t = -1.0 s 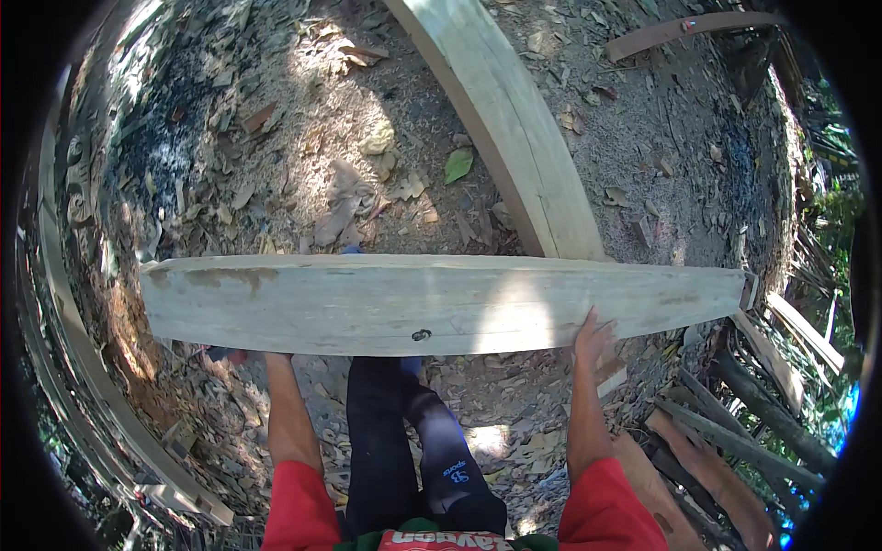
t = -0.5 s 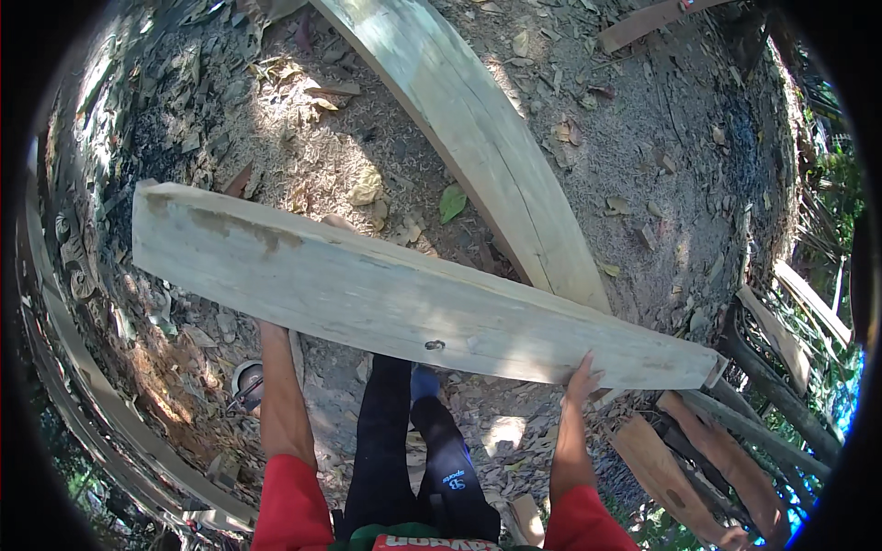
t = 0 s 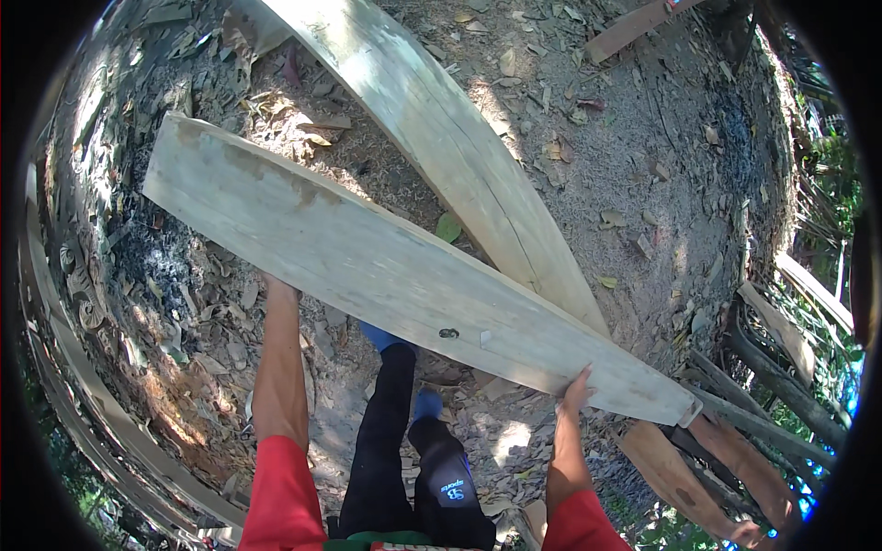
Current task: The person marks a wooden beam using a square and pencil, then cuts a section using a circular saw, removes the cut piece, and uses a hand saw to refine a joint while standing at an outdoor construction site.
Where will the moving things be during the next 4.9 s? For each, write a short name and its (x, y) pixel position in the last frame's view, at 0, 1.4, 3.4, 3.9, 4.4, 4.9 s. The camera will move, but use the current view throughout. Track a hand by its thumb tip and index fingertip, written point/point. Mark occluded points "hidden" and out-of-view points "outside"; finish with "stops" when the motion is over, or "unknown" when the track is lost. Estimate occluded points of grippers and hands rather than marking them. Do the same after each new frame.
short thick pale wooden beam with a dark knot: (411, 285) (405, 211) hidden hidden hidden hidden
left hand: (253, 240)/(272, 223) (283, 164)/(305, 154) (395, 519)/(394, 515) (383, 542)/(385, 536) outside (267, 549)/(272, 545)
right hand: (591, 363)/(595, 387) (478, 228)/(512, 216) (268, 465)/(260, 449) (241, 534)/(242, 531) (239, 516)/(245, 512) (187, 491)/(193, 486)

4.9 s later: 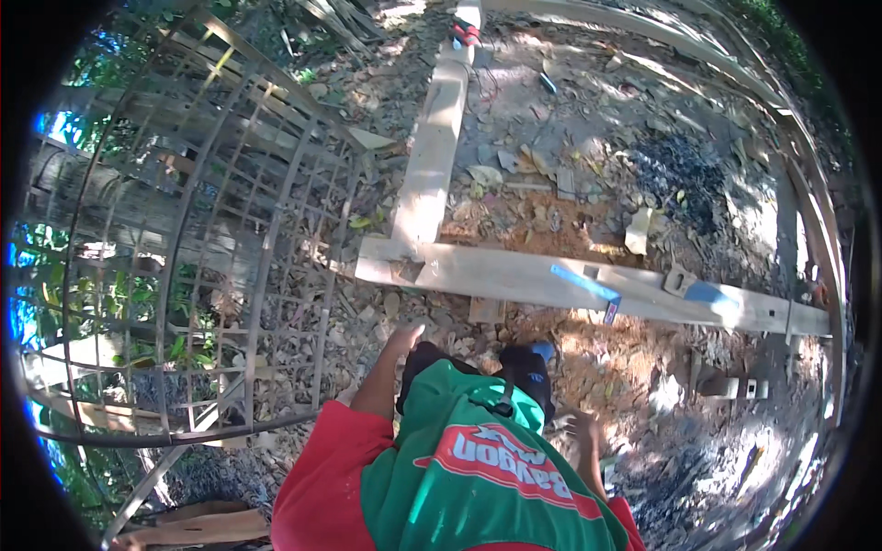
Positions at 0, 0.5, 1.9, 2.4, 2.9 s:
left hand: (434, 326)/(432, 334) (437, 318)/(439, 329) (696, 135)/(689, 141) (732, 169)/(723, 169) (779, 214)/(770, 211)
right hand: (594, 411)/(585, 410) (671, 362)/(663, 364) (613, 257)/(601, 259) (821, 302)/(815, 301) (802, 280)/(799, 286)

